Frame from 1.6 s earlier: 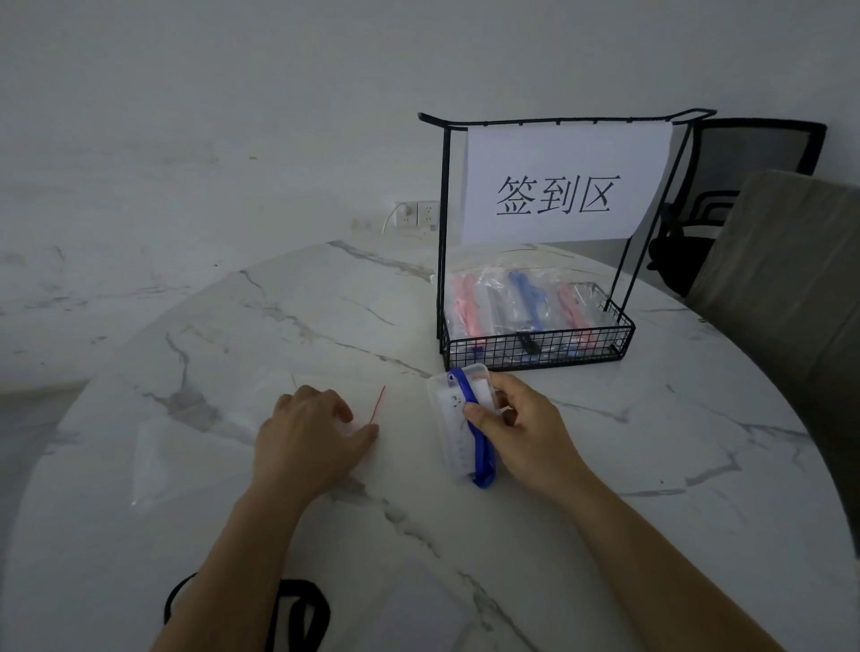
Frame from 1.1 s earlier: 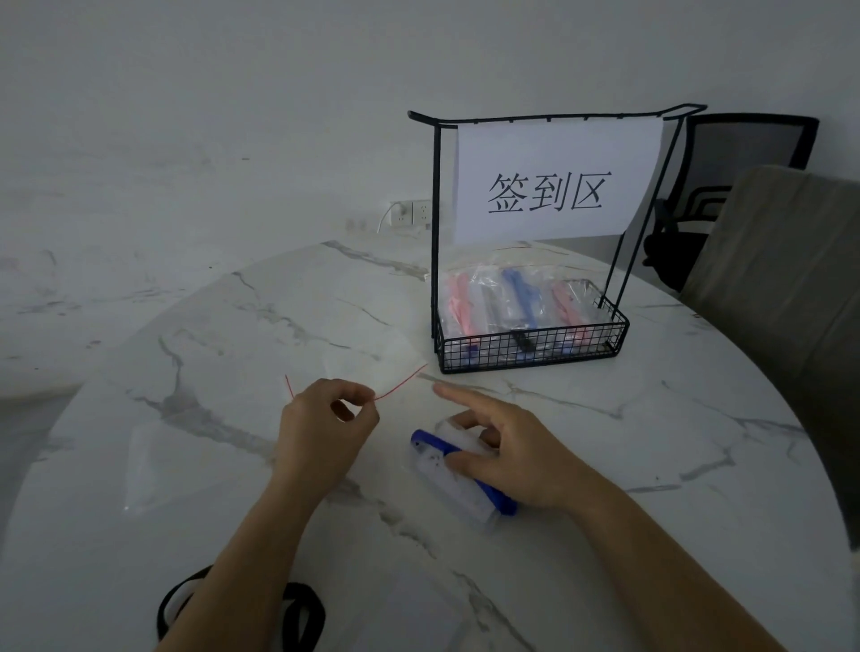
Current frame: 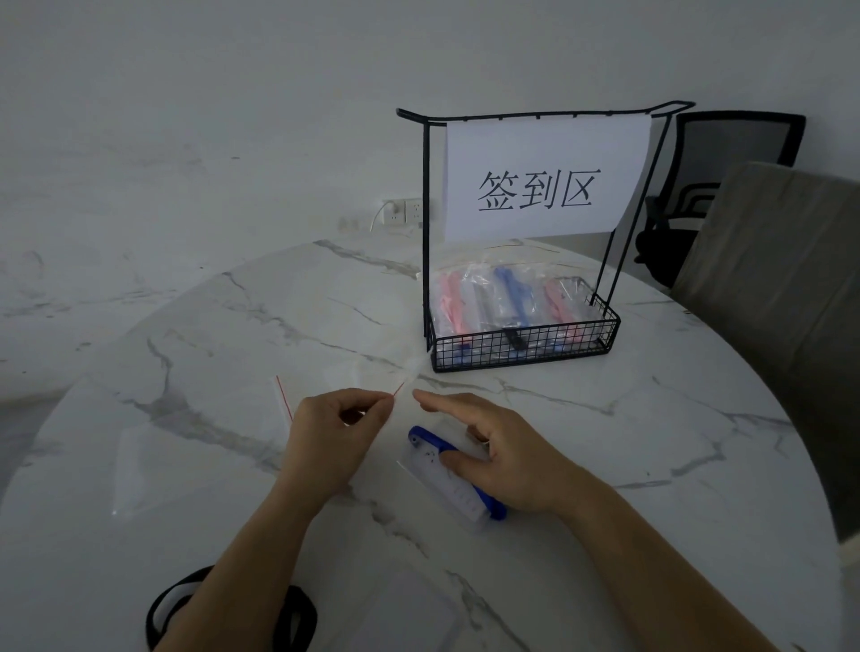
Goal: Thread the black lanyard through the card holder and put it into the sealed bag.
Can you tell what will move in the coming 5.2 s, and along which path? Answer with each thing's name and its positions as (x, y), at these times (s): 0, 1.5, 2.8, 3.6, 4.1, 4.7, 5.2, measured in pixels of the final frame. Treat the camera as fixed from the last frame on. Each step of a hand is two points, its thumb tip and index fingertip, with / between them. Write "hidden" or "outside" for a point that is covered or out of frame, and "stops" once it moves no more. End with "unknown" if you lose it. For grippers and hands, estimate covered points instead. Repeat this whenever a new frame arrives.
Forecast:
card holder with blue lanyard: (450, 475) (450, 419) (434, 454) (424, 422) (391, 467) (443, 426) (450, 477)
clear zip bag with red seal: (360, 376) (395, 365) (402, 490) (396, 471) (394, 464) (443, 426) (448, 460)
left hand: (387, 398)/(394, 393) (409, 410)/(412, 401) (440, 461)/(419, 438) (395, 399)/(408, 401) (390, 385)/(395, 389) (394, 371)/(405, 378) (393, 381)/(406, 382)
right hand: (441, 448)/(418, 390) (438, 415)/(457, 366) (447, 400)/(451, 388) (462, 380)/(462, 379) (447, 397)/(421, 396) (488, 356)/(478, 328) (464, 388)/(459, 386)

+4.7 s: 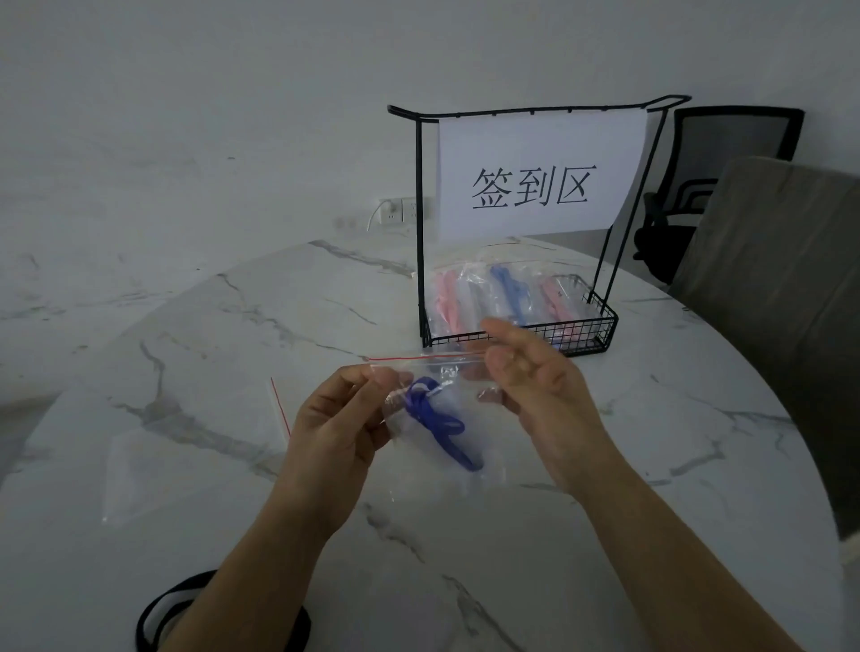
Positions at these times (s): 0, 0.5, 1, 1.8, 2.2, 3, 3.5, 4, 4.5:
card holder with blue lanyard: (438, 430) (446, 482) (463, 493) (485, 517) (484, 518) (471, 509) (460, 501) (451, 499) (441, 490)
clear zip bag with red seal: (438, 430) (444, 465) (463, 477) (485, 503) (484, 502) (472, 491) (461, 483) (454, 478) (441, 470)
left hand: (389, 374)/(400, 381) (388, 384)/(402, 384) (405, 392)/(423, 396) (437, 414)/(448, 411) (430, 407)/(439, 405) (414, 393)/(426, 402) (402, 389)/(415, 398) (391, 381)/(407, 396) (378, 376)/(397, 388)
right hand: (483, 359)/(474, 330) (461, 390)/(456, 389) (470, 393)/(457, 380) (457, 420)/(454, 418) (460, 421)/(461, 416) (470, 410)/(471, 413) (476, 412)/(475, 414) (485, 406)/(483, 410) (497, 393)/(493, 393)

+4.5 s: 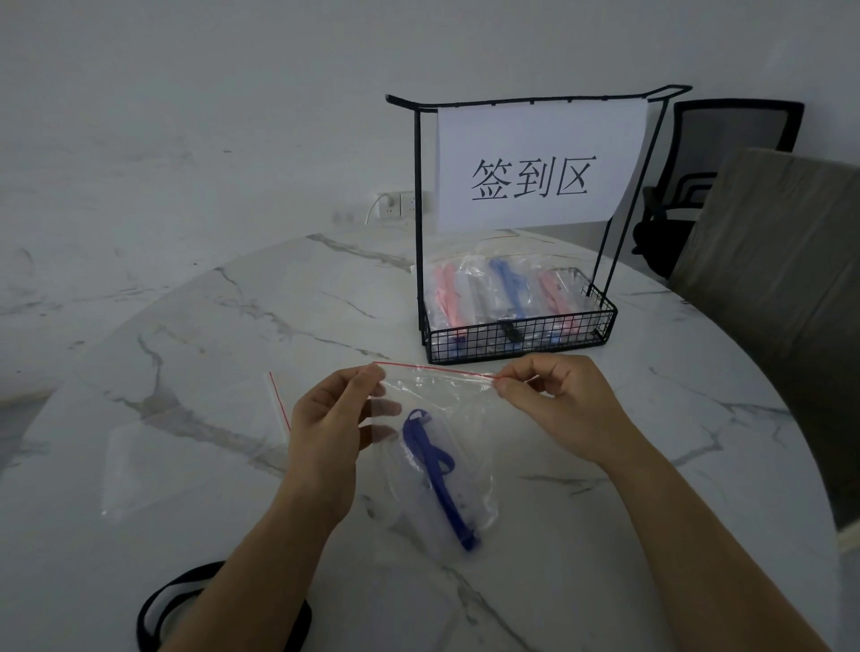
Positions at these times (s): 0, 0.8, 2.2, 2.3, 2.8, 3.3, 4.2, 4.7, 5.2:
card holder with blue lanyard: (438, 480) (470, 381) (553, 284) stops
clear zip bag with red seal: (438, 460) (457, 355) (558, 273) stops
clear zip bag with red seal: (192, 444) (192, 444) (353, 380) (353, 381) (357, 375) (387, 368) (412, 387) (432, 452) (371, 405)
left hand: (375, 367)/(394, 379) (362, 370)/(372, 366) (385, 415)/(368, 397) (368, 408)/(368, 407) (392, 400)/(393, 407) (403, 409)/(402, 417) (380, 385)/(377, 358) (396, 408)/(389, 369) (329, 394)/(321, 376)
right hand: (495, 383)/(491, 384) (497, 366)/(492, 365) (498, 357)/(499, 349) (476, 375)/(472, 373) (425, 383)/(426, 405) (434, 406)/(430, 418) (472, 396)/(466, 393) (461, 383)/(468, 381) (403, 609)/(358, 513)

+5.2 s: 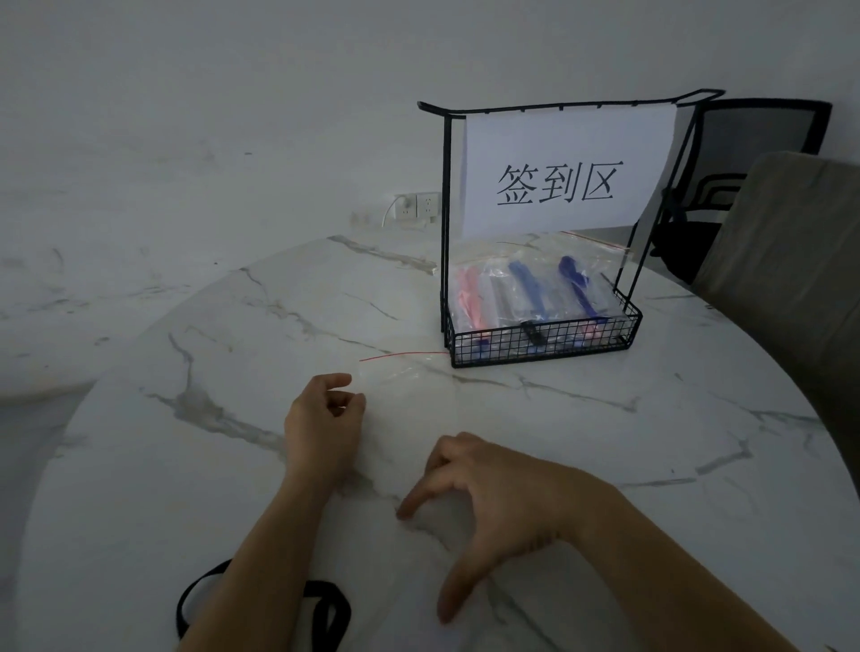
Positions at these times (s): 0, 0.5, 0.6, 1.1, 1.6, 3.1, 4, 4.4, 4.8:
card holder with black lanyard: (427, 601) (400, 453) (434, 413) (457, 373) (402, 440) (351, 387) (315, 348) (359, 347) (371, 358)
left hand: (357, 395)/(349, 377) (357, 395)/(359, 385) (367, 404)/(375, 395) (415, 379)/(425, 397) (410, 379)/(412, 384) (317, 367)/(329, 376) (311, 346)/(298, 344) (356, 351)/(340, 340) (371, 356)/(353, 349)
right hand: (438, 607)/(390, 512) (436, 459)/(445, 436) (464, 401)/(463, 390) (481, 382)/(478, 364) (474, 400)/(473, 359) (441, 421)/(428, 454) (457, 423)/(461, 452) (404, 444)/(446, 354) (418, 440)/(417, 465)

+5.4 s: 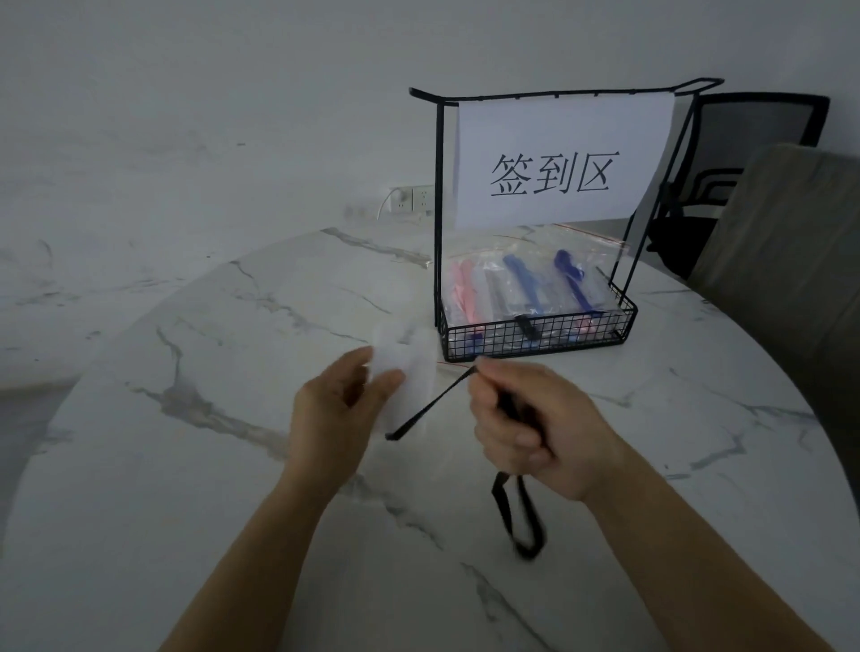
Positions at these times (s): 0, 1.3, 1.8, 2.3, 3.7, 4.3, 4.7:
card holder with black lanyard: (402, 380) (370, 371) (432, 400) (434, 389) (422, 399) (457, 398) (506, 370)
left hand: (392, 370)/(381, 374) (358, 374)/(343, 377) (399, 378)/(406, 350) (400, 374)/(412, 363) (384, 376)/(387, 373) (419, 382)/(427, 369) (414, 434)/(440, 420)
right hand: (473, 359)/(486, 403) (437, 402)/(430, 399) (449, 390)/(444, 360) (441, 395)/(440, 371) (437, 389)/(427, 365) (446, 397)/(455, 380) (498, 353)/(517, 323)

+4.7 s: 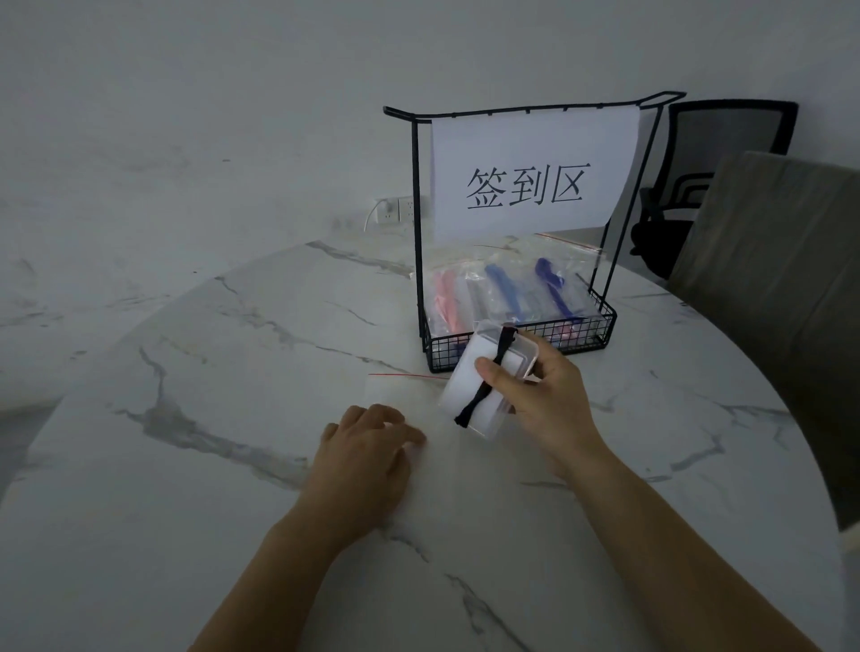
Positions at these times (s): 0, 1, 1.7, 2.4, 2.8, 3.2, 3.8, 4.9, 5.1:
clear zip bag with red seal: (407, 441) (352, 418) (341, 376) (368, 357) (356, 410) (381, 463) (376, 475) (424, 428) (413, 463)
card holder with black lanyard: (488, 379) (476, 362) (458, 376) (448, 373) (433, 397) (419, 434) (395, 448) (444, 443) (428, 495)
left hand: (400, 446)/(425, 431) (422, 435)/(383, 427) (341, 401)/(344, 391) (391, 410)/(394, 411) (432, 404)/(412, 370) (384, 402)/(384, 386) (397, 396)/(397, 397) (365, 369)/(377, 374) (371, 371)/(379, 378)
right hand: (480, 363)/(497, 332) (477, 367)/(501, 350) (467, 374)/(477, 355) (455, 372)/(473, 365) (443, 392)/(450, 380) (434, 414)/(440, 390) (419, 408)/(419, 387) (435, 390)/(423, 389) (437, 398)/(425, 419)

